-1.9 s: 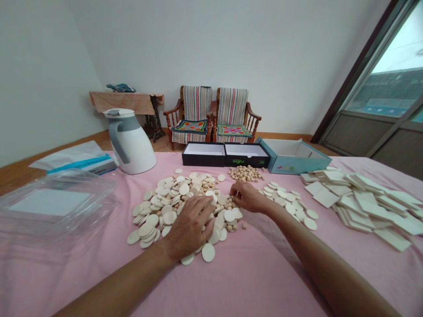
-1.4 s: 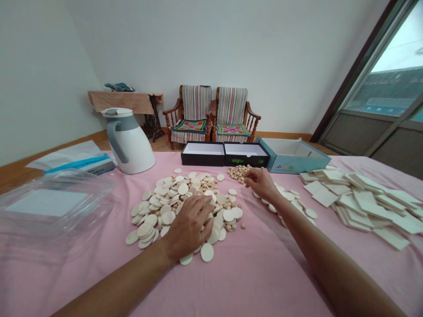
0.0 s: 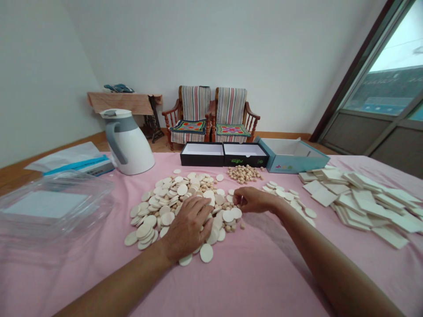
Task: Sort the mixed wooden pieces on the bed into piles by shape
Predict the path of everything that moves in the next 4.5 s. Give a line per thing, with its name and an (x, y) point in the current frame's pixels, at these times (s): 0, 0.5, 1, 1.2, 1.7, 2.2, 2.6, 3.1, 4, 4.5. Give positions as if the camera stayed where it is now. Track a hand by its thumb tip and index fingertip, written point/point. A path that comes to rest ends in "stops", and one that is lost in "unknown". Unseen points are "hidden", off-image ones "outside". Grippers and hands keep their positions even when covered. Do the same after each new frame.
round wooden disc: (231, 192) (231, 192) (231, 198) (231, 198) (239, 199) (249, 196) (258, 194) hidden hidden hidden
right hand: (244, 210)/(238, 207) (248, 180)/(244, 179) (237, 197)/(228, 195) (237, 196)/(233, 193) (242, 200)/(238, 198) (256, 205)/(252, 202) (239, 221)/(234, 213) (244, 205)/(237, 204) (255, 182)/(252, 177) (236, 211)/(230, 206)

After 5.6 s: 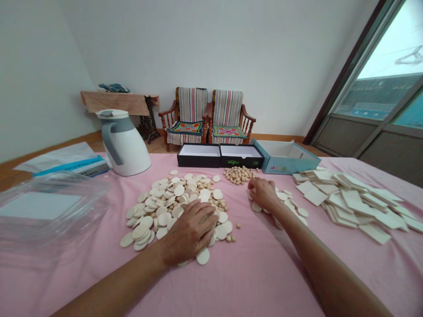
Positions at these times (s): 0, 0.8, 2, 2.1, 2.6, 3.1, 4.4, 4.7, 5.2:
right hand: (254, 190)/(250, 190) (229, 210)/(226, 208) (248, 175)/(244, 177) (241, 191)/(239, 195) (261, 196)/(256, 196) (254, 187)/(249, 185) (235, 202)/(228, 202) (227, 207)/(221, 205) (249, 186)/(244, 181)

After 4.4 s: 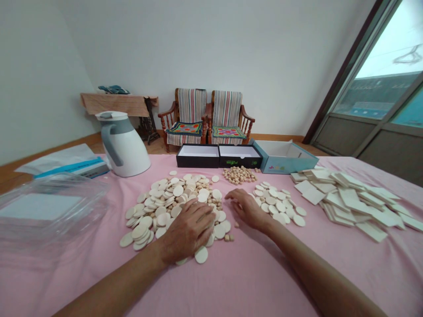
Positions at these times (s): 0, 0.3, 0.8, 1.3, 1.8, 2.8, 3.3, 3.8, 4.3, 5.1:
right hand: (234, 202)/(226, 202) (225, 207)/(220, 205) (248, 186)/(242, 181) (224, 205)/(210, 194) (232, 203)/(227, 199) (259, 193)/(261, 192) (263, 196)/(260, 197) (261, 190)/(254, 188) (231, 175)/(225, 176) (250, 205)/(243, 202)

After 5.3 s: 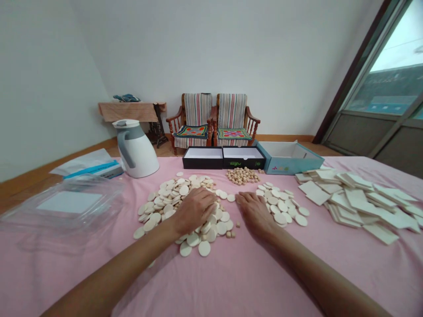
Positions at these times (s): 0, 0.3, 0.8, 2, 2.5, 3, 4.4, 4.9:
left hand: (216, 204)/(219, 202) (222, 198)/(224, 195) (225, 196)/(228, 193) (221, 198)/(222, 197) (240, 203)/(241, 203) (233, 227)/(230, 226) (210, 204)/(211, 202) (211, 204)/(213, 201)
right hand: (243, 206)/(234, 200) (251, 201)/(247, 197) (261, 194)/(259, 188) (269, 192)/(264, 188) (263, 195)/(258, 195) (242, 225)/(236, 229) (247, 172)/(243, 170) (234, 189)/(229, 190)

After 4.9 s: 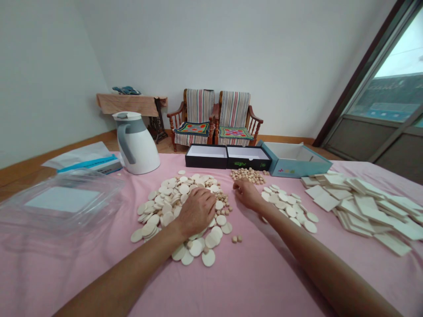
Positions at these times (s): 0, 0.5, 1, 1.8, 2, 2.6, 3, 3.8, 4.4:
right hand: (240, 190)/(234, 191) (236, 191)/(228, 190) (244, 186)/(239, 187) (251, 182)/(245, 183) (248, 180)/(243, 179) (243, 198)/(238, 198) (239, 198)/(234, 198) (262, 182)/(255, 181) (258, 186)/(249, 186)

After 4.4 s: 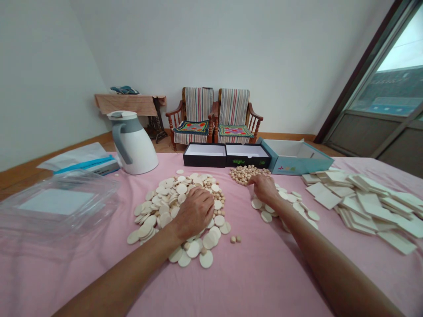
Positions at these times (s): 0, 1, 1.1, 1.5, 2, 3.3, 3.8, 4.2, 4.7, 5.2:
small wooden bead: (239, 239) (239, 223) (246, 206) hidden hidden hidden hidden hidden hidden hidden
left hand: (214, 205)/(218, 205) (218, 214)/(218, 215) (218, 219)/(220, 219) (216, 220)/(219, 219) stops
right hand: (257, 185)/(249, 185) (244, 227)/(239, 226) (250, 209)/(245, 208) (244, 201)/(241, 201) (228, 210)/(222, 207) (250, 194)/(249, 192) (239, 195)/(231, 194) (249, 181)/(241, 178) (229, 201)/(228, 202) (229, 188)/(221, 187)

